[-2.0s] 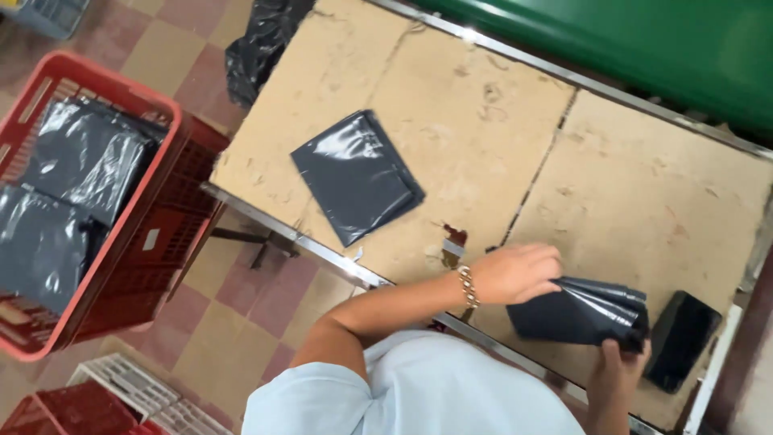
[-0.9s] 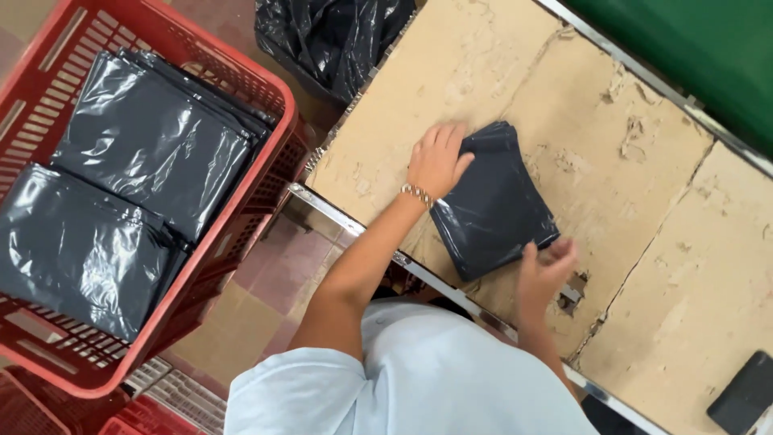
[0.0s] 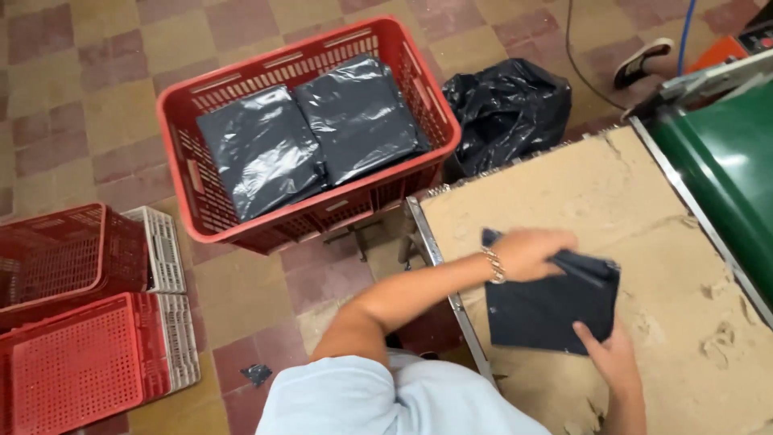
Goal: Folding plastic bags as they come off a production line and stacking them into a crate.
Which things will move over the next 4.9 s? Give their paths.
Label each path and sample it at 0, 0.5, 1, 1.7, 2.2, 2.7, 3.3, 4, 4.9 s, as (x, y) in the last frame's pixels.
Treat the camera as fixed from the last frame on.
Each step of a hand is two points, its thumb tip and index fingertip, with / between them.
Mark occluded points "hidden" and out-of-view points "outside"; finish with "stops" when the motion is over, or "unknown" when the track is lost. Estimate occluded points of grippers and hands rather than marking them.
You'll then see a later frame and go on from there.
folded black plastic bags: (552, 302) (266, 138) (277, 169) (281, 157) hidden hidden hidden hidden hidden
folded black plastic bags: (550, 307) (258, 135) hidden hidden hidden hidden hidden hidden hidden
left hand: (567, 267)/(569, 260) (275, 44)/(260, 56) (289, 87)/(279, 97) (296, 81)/(281, 97) (398, 154)/(399, 147) (521, 378)/(522, 384) (588, 304)/(587, 291) (596, 309)/(588, 305) (603, 312)/(592, 308)
right hand: (579, 323)/(595, 302) (324, 151)/(327, 128) (248, 197)/(237, 185) (266, 191)/(253, 185) (458, 280)/(454, 274) outside outside outside outside

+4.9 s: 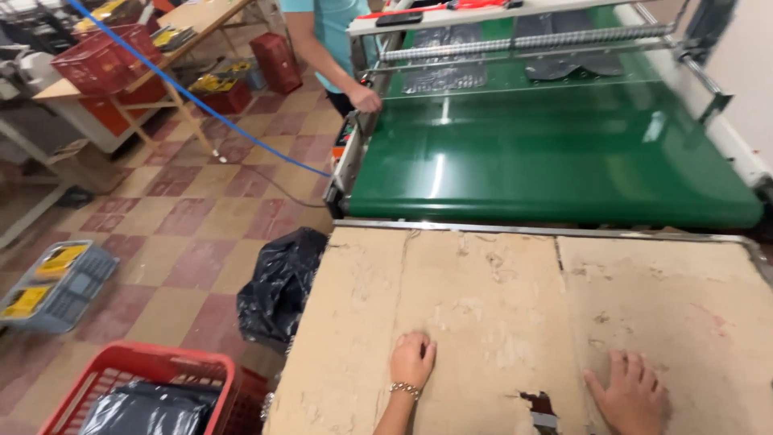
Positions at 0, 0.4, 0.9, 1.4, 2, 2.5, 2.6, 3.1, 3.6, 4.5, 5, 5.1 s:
right hand: (588, 372)/(617, 352) (584, 370)/(617, 351) (580, 373)/(619, 352) (581, 376)/(616, 352) (580, 375)/(615, 354) (576, 376)/(616, 353) (576, 375)/(614, 351) (576, 377)/(616, 351) (575, 376)/(613, 350) (571, 374)/(615, 351) (580, 372)/(613, 351) (590, 365)/(612, 348)

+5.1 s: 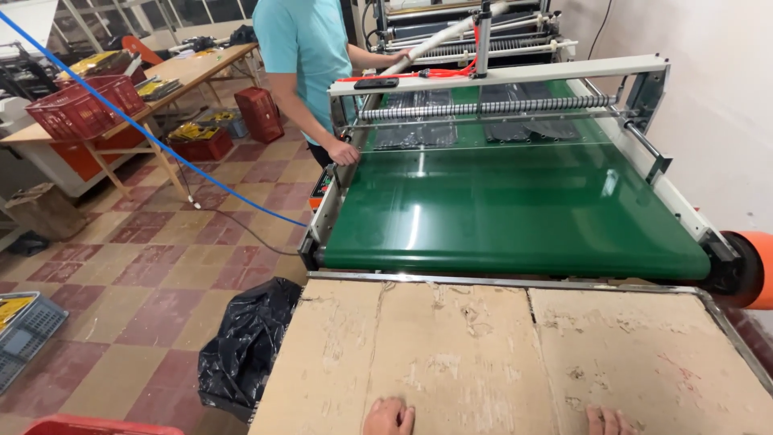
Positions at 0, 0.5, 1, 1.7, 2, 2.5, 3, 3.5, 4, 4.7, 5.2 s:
right hand: (567, 421)/(587, 402) outside/(593, 409) outside/(594, 405) outside/(593, 407) outside/(593, 408) outside/(592, 407) outside/(593, 407) (564, 429)/(594, 407) outside/(397, 418) outside/(607, 404) outside/(599, 404)

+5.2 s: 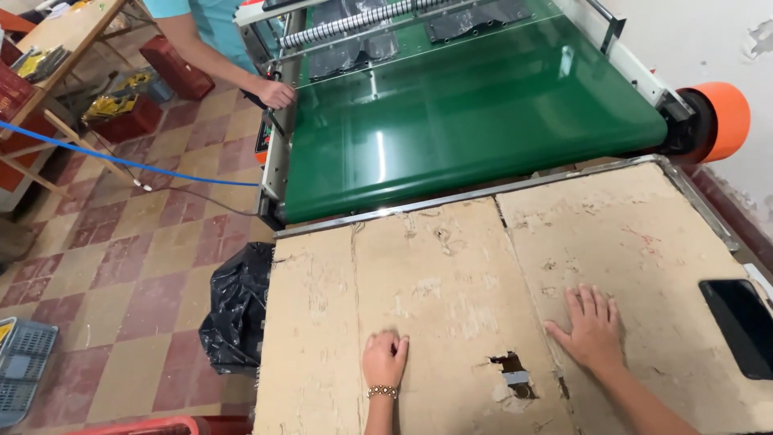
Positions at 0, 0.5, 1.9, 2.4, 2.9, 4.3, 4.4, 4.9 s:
left hand: (406, 336)/(396, 351) (407, 335)/(398, 348) (406, 332)/(397, 347) (440, 342)/(432, 346) (497, 316)/(468, 321) (479, 292)/(477, 313) (470, 286)/(471, 304) (419, 270)/(429, 277)
right hand: (546, 322)/(568, 287) (545, 321)/(569, 286) (544, 317)/(567, 284) (487, 348)/(486, 325) (371, 430)/(390, 426) outside (360, 434)/outside (554, 265)/(553, 260)

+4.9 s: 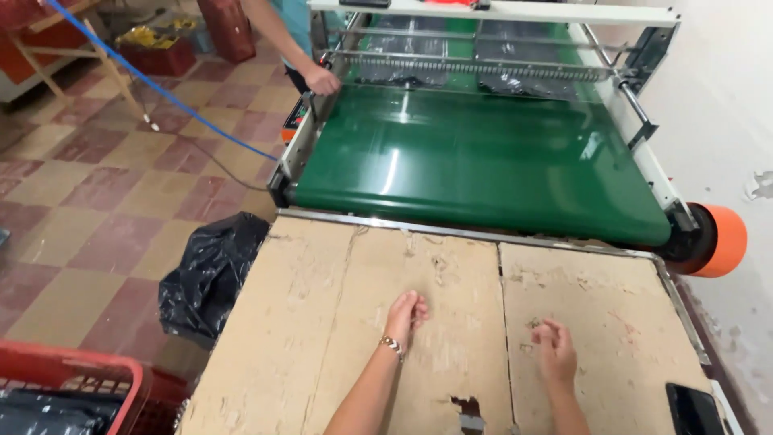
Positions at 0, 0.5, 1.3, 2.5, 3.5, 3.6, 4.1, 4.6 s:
black plastic bag stack: (405, 58) (405, 58) (405, 58) (350, 281) (350, 288) (349, 302) (366, 332) (389, 282)
left hand: (414, 291)/(422, 300) (399, 251)/(399, 259) (391, 214)/(394, 223) (359, 385)/(344, 388) outside outside (270, 312)/(284, 299) (320, 277)/(310, 284)
right hand: (545, 326)/(544, 322) (543, 288)/(542, 289) (555, 237)/(542, 243) (406, 370)/(415, 368) (406, 388)/(401, 366) (432, 416)/(412, 393) (511, 378)/(501, 371) (437, 235)/(447, 236)

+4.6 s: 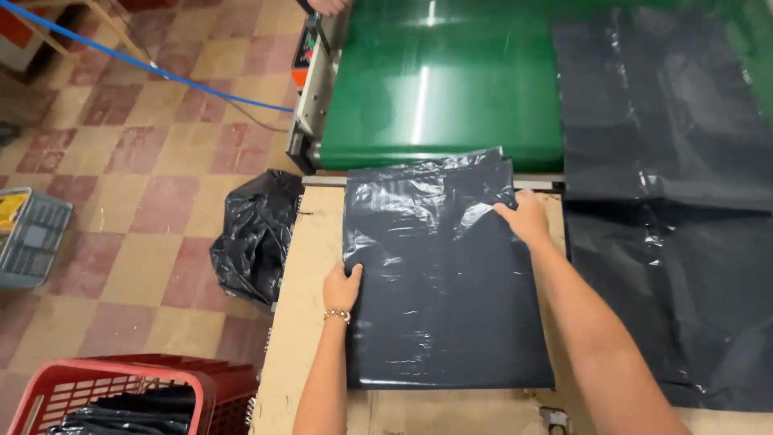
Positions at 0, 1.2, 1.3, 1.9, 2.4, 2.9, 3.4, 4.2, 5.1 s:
black plastic bag stack: (441, 275) (434, 316) (433, 320) (437, 316) (436, 394) (462, 349) (392, 361) stops
black plastic bag stack: (670, 205) (670, 205) (670, 205) (670, 205) (670, 205) (670, 205) (702, 233) (704, 215) outside
left hand: (360, 265)/(351, 271) (341, 251)/(362, 263) (355, 264)/(355, 263) (401, 316)/(372, 279) (420, 418)/(410, 413) (408, 321)/(395, 322) (497, 351)/(483, 322) (699, 430)/(662, 356) unknown
right hand: (495, 203)/(507, 202) (518, 337)/(516, 337) (523, 344)/(515, 343) (471, 296)/(490, 258) outside (497, 388)/(483, 390) (766, 355)/outside outside outside

